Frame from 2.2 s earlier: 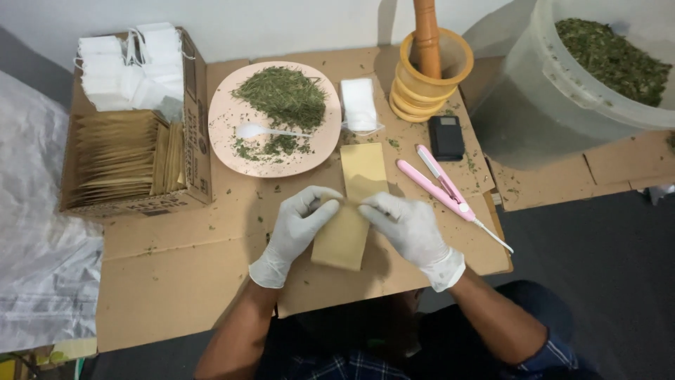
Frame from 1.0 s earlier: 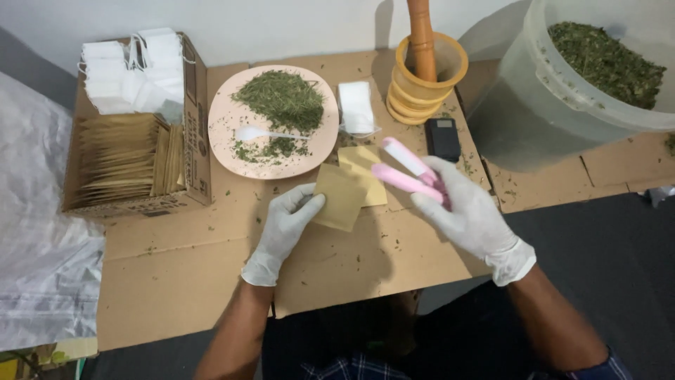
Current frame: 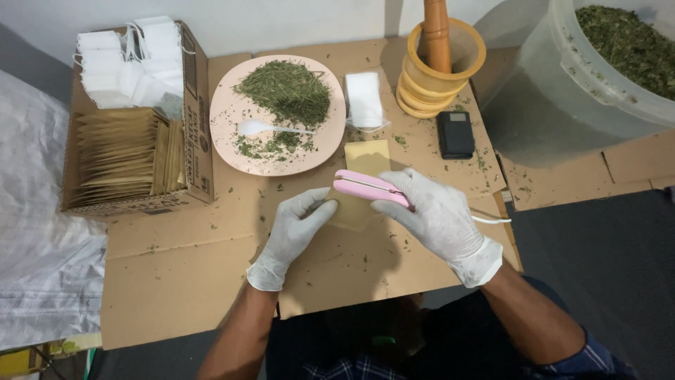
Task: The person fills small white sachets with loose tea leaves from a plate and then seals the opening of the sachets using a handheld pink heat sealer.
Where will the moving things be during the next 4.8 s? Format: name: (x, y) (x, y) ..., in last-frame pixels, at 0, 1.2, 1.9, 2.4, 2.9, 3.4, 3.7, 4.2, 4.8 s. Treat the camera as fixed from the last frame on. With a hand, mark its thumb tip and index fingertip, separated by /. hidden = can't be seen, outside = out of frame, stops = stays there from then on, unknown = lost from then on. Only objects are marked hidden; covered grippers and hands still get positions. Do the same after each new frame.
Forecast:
brown paper sachet: (351, 207) (367, 194) (362, 208) (358, 208) (356, 206) (354, 210) stops
left hand: (331, 206)/(339, 194) (368, 204)/(371, 173) (364, 204)/(361, 168) (364, 201)/(359, 162) (364, 198)/(359, 163) (363, 196)/(360, 169) stops
right hand: (377, 204)/(375, 182) (387, 199)/(384, 178) (390, 197)/(379, 168) (387, 196)/(376, 168) stops

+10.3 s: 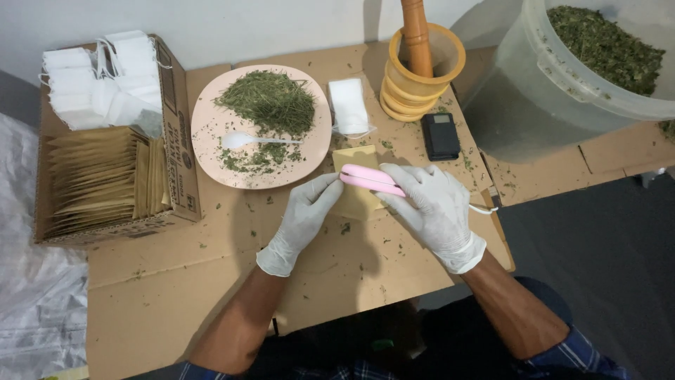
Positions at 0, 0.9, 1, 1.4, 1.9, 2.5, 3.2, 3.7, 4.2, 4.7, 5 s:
pink handheld heat sealer: (380, 182) (417, 157) (430, 153) (418, 172) (414, 177) (400, 187) stops
brown paper sachet: (352, 197) (340, 189) (341, 187) (336, 179) (332, 173) (103, 129) (91, 150) (108, 155) (110, 159) (132, 160) hidden
left hand: (336, 187)/(350, 182) (325, 177)/(335, 169) (324, 176)/(332, 164) (317, 170)/(327, 160) (313, 165)/(323, 154) (67, 132)/(84, 136) (63, 130)/(69, 119) (82, 141)/(85, 129) (87, 148)/(87, 131) (117, 156)/(93, 123) (161, 154)/(103, 113)
right hand: (383, 194)/(382, 167) (412, 178)/(428, 131) (424, 174)/(443, 128) (412, 188)/(428, 155) (411, 196)/(423, 163) (400, 190)/(399, 159) (397, 197)/(391, 159) stops

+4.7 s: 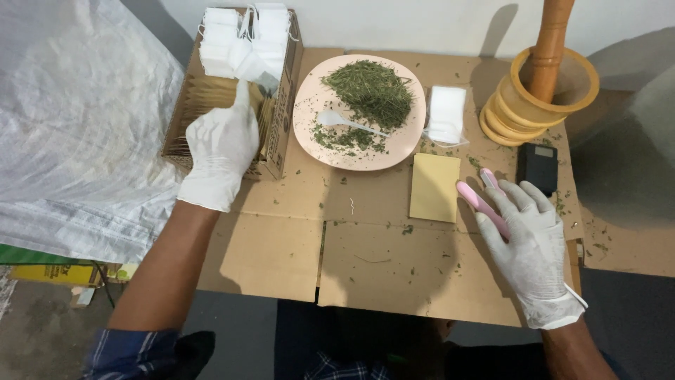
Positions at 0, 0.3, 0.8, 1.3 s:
left hand: (245, 110)/(236, 79) (278, 117)/(246, 72) (285, 124)/(252, 80) (296, 127)/(255, 87)

